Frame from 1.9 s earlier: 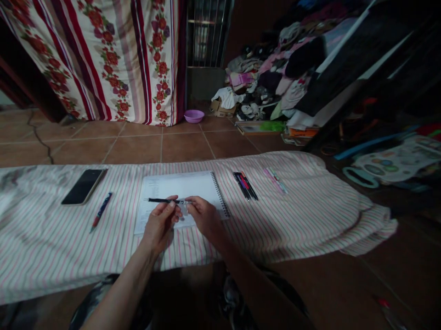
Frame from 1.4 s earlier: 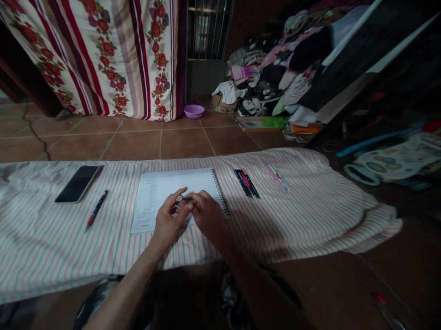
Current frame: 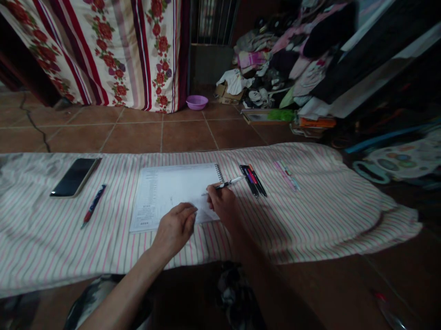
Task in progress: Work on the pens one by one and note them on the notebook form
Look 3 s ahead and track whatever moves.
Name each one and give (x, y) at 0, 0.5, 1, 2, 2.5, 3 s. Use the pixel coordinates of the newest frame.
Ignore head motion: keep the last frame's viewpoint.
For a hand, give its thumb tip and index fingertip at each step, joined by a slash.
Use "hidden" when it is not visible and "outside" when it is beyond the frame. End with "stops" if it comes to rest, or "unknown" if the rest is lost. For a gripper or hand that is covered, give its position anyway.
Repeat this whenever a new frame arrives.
black and white pen: (223, 185) (222, 188) (224, 189) (216, 191) (217, 190) (223, 186)
left hand: (198, 219)/(203, 211) (198, 220)/(203, 215) (194, 216)/(199, 214) (197, 210)/(201, 208) (202, 214)/(204, 214) (200, 209)/(200, 211)
right hand: (209, 186)/(207, 195) (207, 190)/(205, 197) (210, 190)/(207, 197) (207, 189)/(201, 188) (209, 188)/(203, 189) (210, 185)/(206, 182)

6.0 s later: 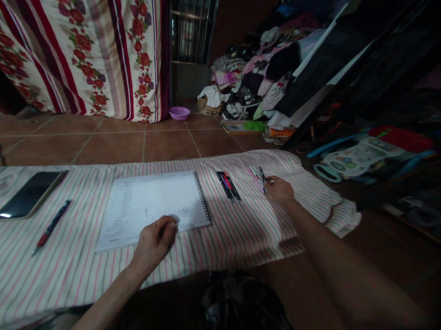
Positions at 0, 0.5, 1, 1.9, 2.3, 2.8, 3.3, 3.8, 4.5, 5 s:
blue pen with red grip: (52, 226) (52, 226) (52, 226) (43, 227) (50, 226) (114, 204) (151, 205) (168, 193) (174, 191) (169, 191)
left hand: (175, 224)/(177, 227) (172, 224)/(175, 224) (123, 209)/(130, 205) (45, 229)/(48, 221) (51, 228)/(54, 221) (114, 211)/(119, 206) (141, 211)/(147, 210) (138, 210)/(143, 208) (140, 211)/(144, 209) (137, 208)/(142, 205)
right hand: (268, 184)/(266, 181) (269, 184)/(266, 183) (199, 182)/(199, 177) (136, 217)/(132, 216) (135, 217)/(131, 218) (135, 209)/(138, 206) (152, 193)/(153, 202) (172, 181)/(171, 190) (176, 180)/(174, 187) (171, 180)/(170, 189)

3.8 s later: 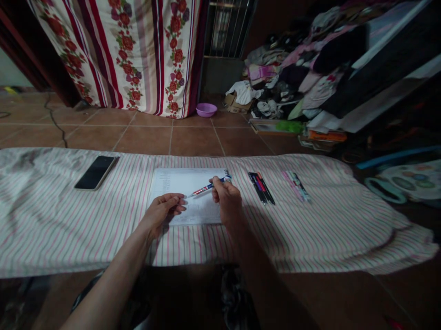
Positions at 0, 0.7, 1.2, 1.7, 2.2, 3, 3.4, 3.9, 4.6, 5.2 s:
blue pen with red grip: (208, 188) (213, 186) (208, 186) (212, 186) (216, 185) (193, 187) (190, 188) (215, 181) (237, 191) (236, 199)
left hand: (180, 198)/(183, 198) (181, 200)/(185, 199) (180, 197)/(183, 195) (186, 197)/(189, 197) (193, 195)/(196, 199) (191, 188)/(190, 192) (187, 188)/(187, 189) (189, 193)/(192, 192) (212, 230)/(213, 208) (210, 225)/(215, 215)
right hand: (214, 177)/(210, 185) (217, 177)/(213, 183) (213, 176)/(209, 185) (217, 176)/(213, 183) (222, 175)/(217, 181) (197, 186)/(195, 185) (195, 187)/(191, 186) (216, 176)/(217, 183) (231, 186)/(228, 186) (223, 195)/(219, 196)

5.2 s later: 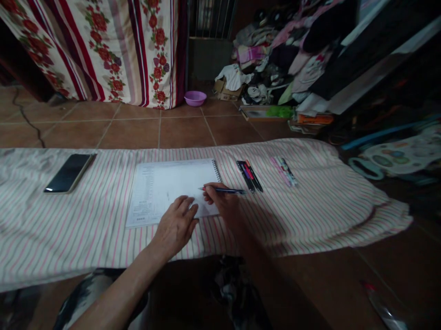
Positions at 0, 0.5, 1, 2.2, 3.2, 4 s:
blue pen with red grip: (222, 190) (219, 190) (217, 190) (216, 190) (194, 191) (155, 198)
left hand: (195, 219)/(200, 208) (197, 218)/(202, 211) (196, 219)/(202, 212) (196, 218)/(201, 211) (176, 190)/(182, 193) (155, 183)/(162, 180)
right hand: (207, 187)/(204, 188) (204, 189)/(203, 193) (203, 190)/(202, 193) (203, 192)/(202, 194) (186, 184)/(184, 181) (176, 189)/(170, 193)

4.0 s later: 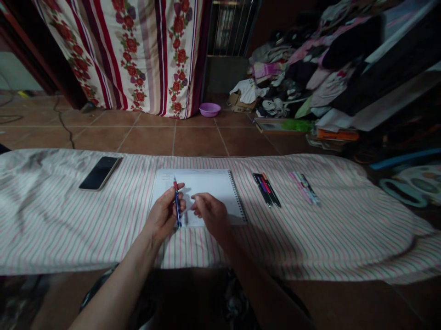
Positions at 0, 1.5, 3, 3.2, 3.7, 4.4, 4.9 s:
blue pen with red grip: (177, 203) (203, 195) (205, 194) (202, 200) (193, 198) stops
left hand: (177, 189)/(183, 187) (188, 204)/(192, 197) (189, 200)/(196, 199) (201, 209)/(199, 204) (193, 201)/(193, 203) (190, 205)/(191, 199) (188, 204)/(190, 198)
right hand: (197, 196)/(190, 200) (220, 183)/(217, 185) (222, 181)/(217, 184) (212, 185)/(207, 188) (208, 189)/(202, 186) stops

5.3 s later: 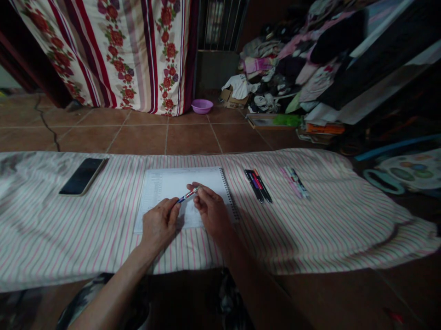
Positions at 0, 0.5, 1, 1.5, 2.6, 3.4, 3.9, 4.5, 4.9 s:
blue pen with red grip: (182, 199) (180, 201) (180, 192) (175, 190) (171, 191) stops
left hand: (179, 206)/(180, 201) (178, 205)/(180, 201) (181, 193)/(176, 184) (184, 189)/(183, 184) (179, 191)/(179, 187) stops
right hand: (199, 188)/(194, 184) (197, 188)/(196, 190) (202, 183)/(204, 184) (197, 182)/(196, 182) (198, 181)/(195, 188) (198, 183)/(194, 187) (197, 183)/(196, 181) (197, 185)/(195, 185) (197, 184)/(195, 190)

